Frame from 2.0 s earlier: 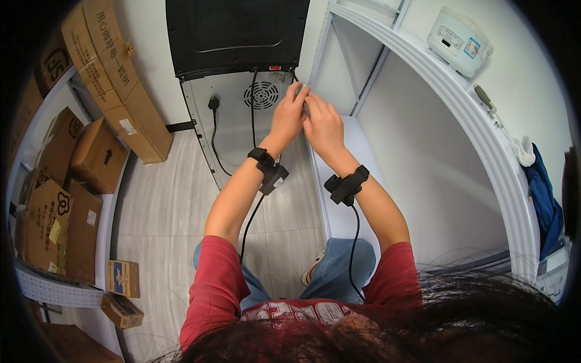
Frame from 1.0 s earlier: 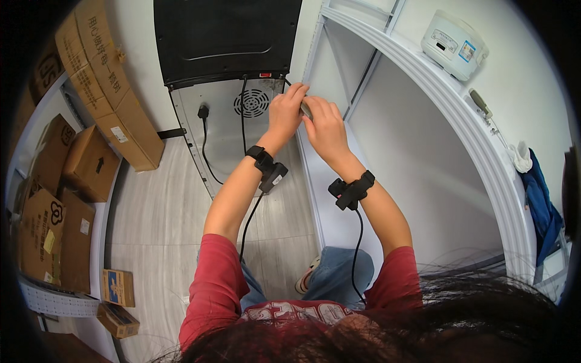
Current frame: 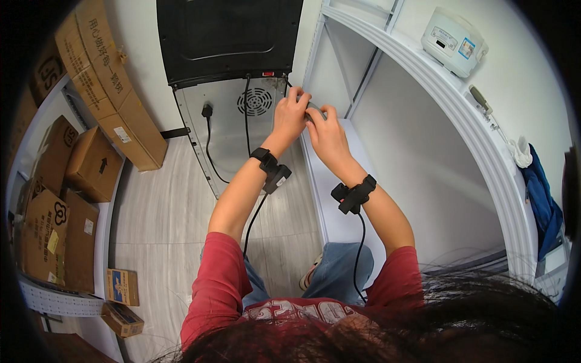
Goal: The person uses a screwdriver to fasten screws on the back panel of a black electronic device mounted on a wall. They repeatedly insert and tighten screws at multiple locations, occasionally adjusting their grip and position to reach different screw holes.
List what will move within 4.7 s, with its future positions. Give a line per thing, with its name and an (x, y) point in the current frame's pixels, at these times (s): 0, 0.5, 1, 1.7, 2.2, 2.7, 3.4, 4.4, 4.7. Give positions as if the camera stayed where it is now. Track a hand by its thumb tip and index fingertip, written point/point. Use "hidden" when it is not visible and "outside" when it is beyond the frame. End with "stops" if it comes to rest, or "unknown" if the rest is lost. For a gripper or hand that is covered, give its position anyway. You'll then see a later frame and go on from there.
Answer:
left hand: (304, 110)/(308, 98) (303, 108)/(309, 96) (303, 107)/(309, 96) (296, 102)/(292, 92) (304, 104)/(306, 86) (309, 106)/(311, 90) (305, 107)/(310, 93) stops
right hand: (310, 123)/(309, 110) (309, 121)/(310, 108) (311, 120)/(310, 107) (308, 123)/(304, 107) (304, 116)/(312, 95) (310, 115)/(316, 96) (309, 116)/(316, 100) (312, 116)/(316, 103) (311, 117)/(317, 104)

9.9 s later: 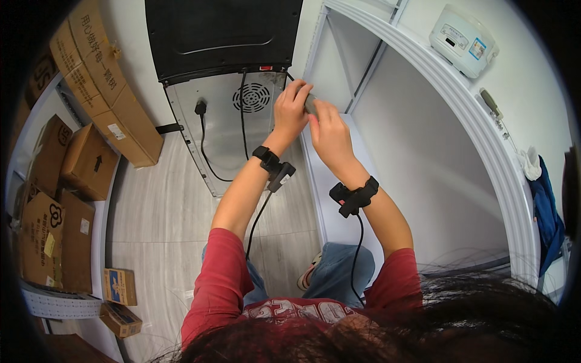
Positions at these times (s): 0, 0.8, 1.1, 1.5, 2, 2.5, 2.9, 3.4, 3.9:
gray and white screwdriver: (307, 101) (307, 105) (307, 99) (310, 100) (307, 106) (312, 117) (316, 136) (315, 115) (302, 102)
left hand: (304, 101)/(310, 86) (306, 108)/(311, 96) (308, 106)/(314, 91) (310, 106)/(316, 91) (306, 111)/(311, 98) (280, 83)/(275, 78) (283, 86)/(283, 86) (292, 109)/(289, 97) (299, 118)/(305, 90)
right hand: (310, 119)/(314, 100) (311, 120)/(317, 106) (310, 117)/(314, 100) (312, 114)/(319, 96) (312, 122)/(316, 106) (325, 145)/(327, 127) (328, 162)/(332, 142) (322, 137)/(330, 122) (307, 121)/(314, 108)

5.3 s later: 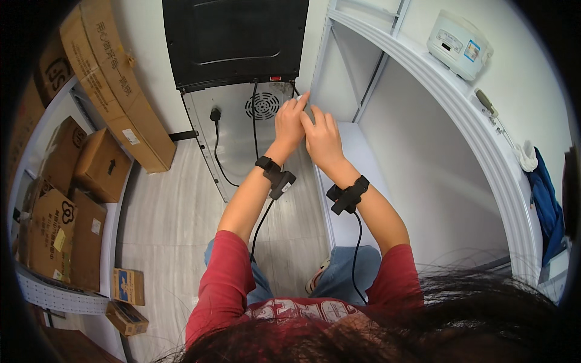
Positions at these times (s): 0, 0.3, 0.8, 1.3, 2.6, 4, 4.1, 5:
right hand: (303, 125)/(305, 109) (309, 126)/(313, 108) (308, 123)/(313, 105) (312, 123)/(318, 105) stops

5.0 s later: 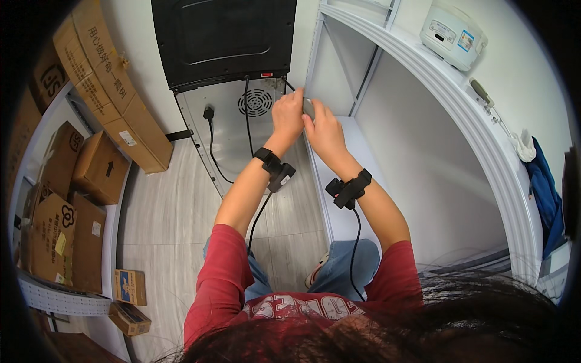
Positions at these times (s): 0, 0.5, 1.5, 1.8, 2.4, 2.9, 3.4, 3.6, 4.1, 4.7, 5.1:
right hand: (306, 120)/(312, 102) (305, 116)/(310, 99) (316, 126)/(318, 106) (313, 121)/(316, 102) (312, 120)/(316, 101) (311, 120)/(315, 101) (311, 119)/(315, 100) (310, 120)/(314, 100) stops

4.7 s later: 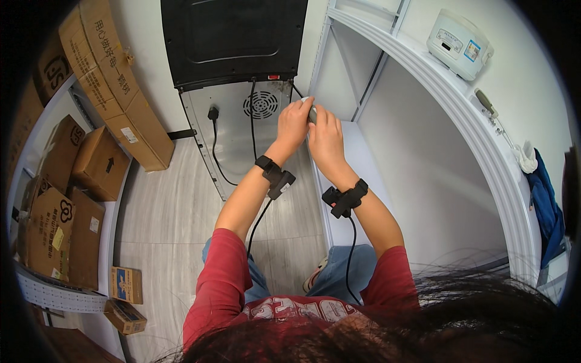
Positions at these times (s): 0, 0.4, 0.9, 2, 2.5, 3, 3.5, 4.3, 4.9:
left hand: (308, 116)/(311, 99) (308, 116)/(311, 99) (309, 115)/(310, 98) (304, 116)/(309, 100) (301, 117)/(307, 99) (304, 116)/(309, 98) (302, 115)/(308, 98) (304, 108)/(303, 90) (302, 107)/(300, 92)
right hand: (313, 125)/(317, 106) (311, 126)/(316, 107) (314, 126)/(315, 110) (305, 124)/(314, 109) (305, 123)/(313, 109) (306, 122)/(315, 108) (305, 121)/(314, 107) (301, 119)/(306, 103) (302, 120)/(304, 104)

